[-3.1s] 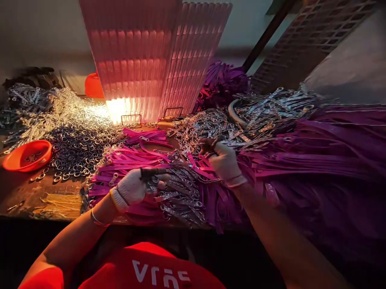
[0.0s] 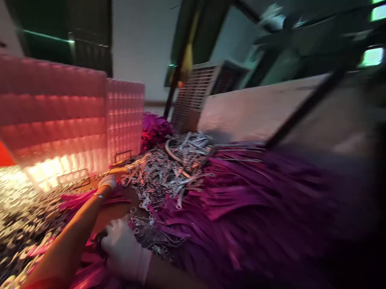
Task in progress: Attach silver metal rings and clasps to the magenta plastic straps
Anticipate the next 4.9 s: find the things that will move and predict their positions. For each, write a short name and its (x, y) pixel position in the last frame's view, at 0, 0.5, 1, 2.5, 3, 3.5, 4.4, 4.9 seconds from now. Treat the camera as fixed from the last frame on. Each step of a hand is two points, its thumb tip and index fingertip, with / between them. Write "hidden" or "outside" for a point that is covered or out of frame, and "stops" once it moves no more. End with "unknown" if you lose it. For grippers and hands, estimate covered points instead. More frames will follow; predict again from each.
magenta plastic strap: hidden (115, 194) (111, 259) outside hidden hidden hidden hidden
right hand: (103, 257)/(106, 249) (127, 219)/(123, 217) (130, 254)/(122, 255) (134, 272)/(132, 272) (179, 211)/(178, 213) (187, 211)/(187, 218) (121, 276)/(105, 267) (137, 242)/(138, 251)

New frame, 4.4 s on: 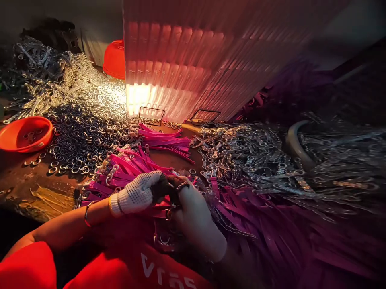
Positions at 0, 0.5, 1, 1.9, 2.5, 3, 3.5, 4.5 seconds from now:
left hand: (167, 191)/(165, 190) (188, 154)/(190, 157) (192, 122)/(189, 127) (154, 190)/(155, 193) (160, 191)/(158, 196) (132, 163)/(133, 158) (165, 175)/(164, 160) (166, 187)/(166, 173)
right hand: (179, 199)/(169, 186) (195, 188)/(192, 195) (195, 189)/(182, 178) (174, 191)/(167, 190) (171, 198)/(169, 196) (206, 207)/(202, 205) unknown

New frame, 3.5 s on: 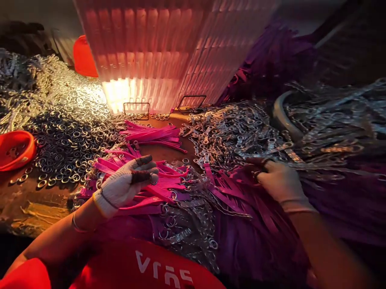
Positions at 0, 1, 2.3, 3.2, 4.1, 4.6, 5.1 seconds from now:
left hand: (151, 174)/(150, 159) (153, 187)/(153, 172) (179, 122)/(176, 122) (169, 168)/(165, 174) unknown

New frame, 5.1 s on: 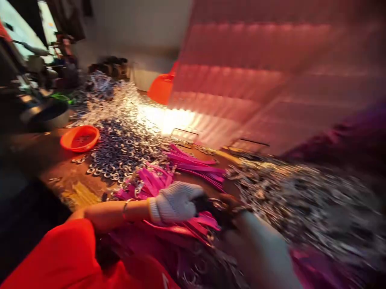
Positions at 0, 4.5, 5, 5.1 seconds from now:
left hand: (209, 208)/(205, 211) (189, 168)/(189, 166) (189, 199)/(197, 182) (191, 197)/(197, 180)

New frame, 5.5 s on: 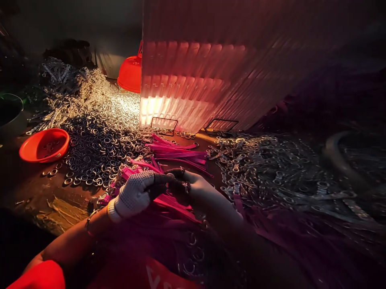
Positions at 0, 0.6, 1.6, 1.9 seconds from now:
small silver metal clasp: (168, 186) (177, 193) (222, 151) hidden
left hand: (164, 186)/(170, 180) (177, 190)/(166, 199) (229, 147)/(222, 150) unknown
right hand: (167, 182)/(165, 178) (186, 195)/(175, 186) (228, 216)/(215, 190) (239, 203)/(225, 183)

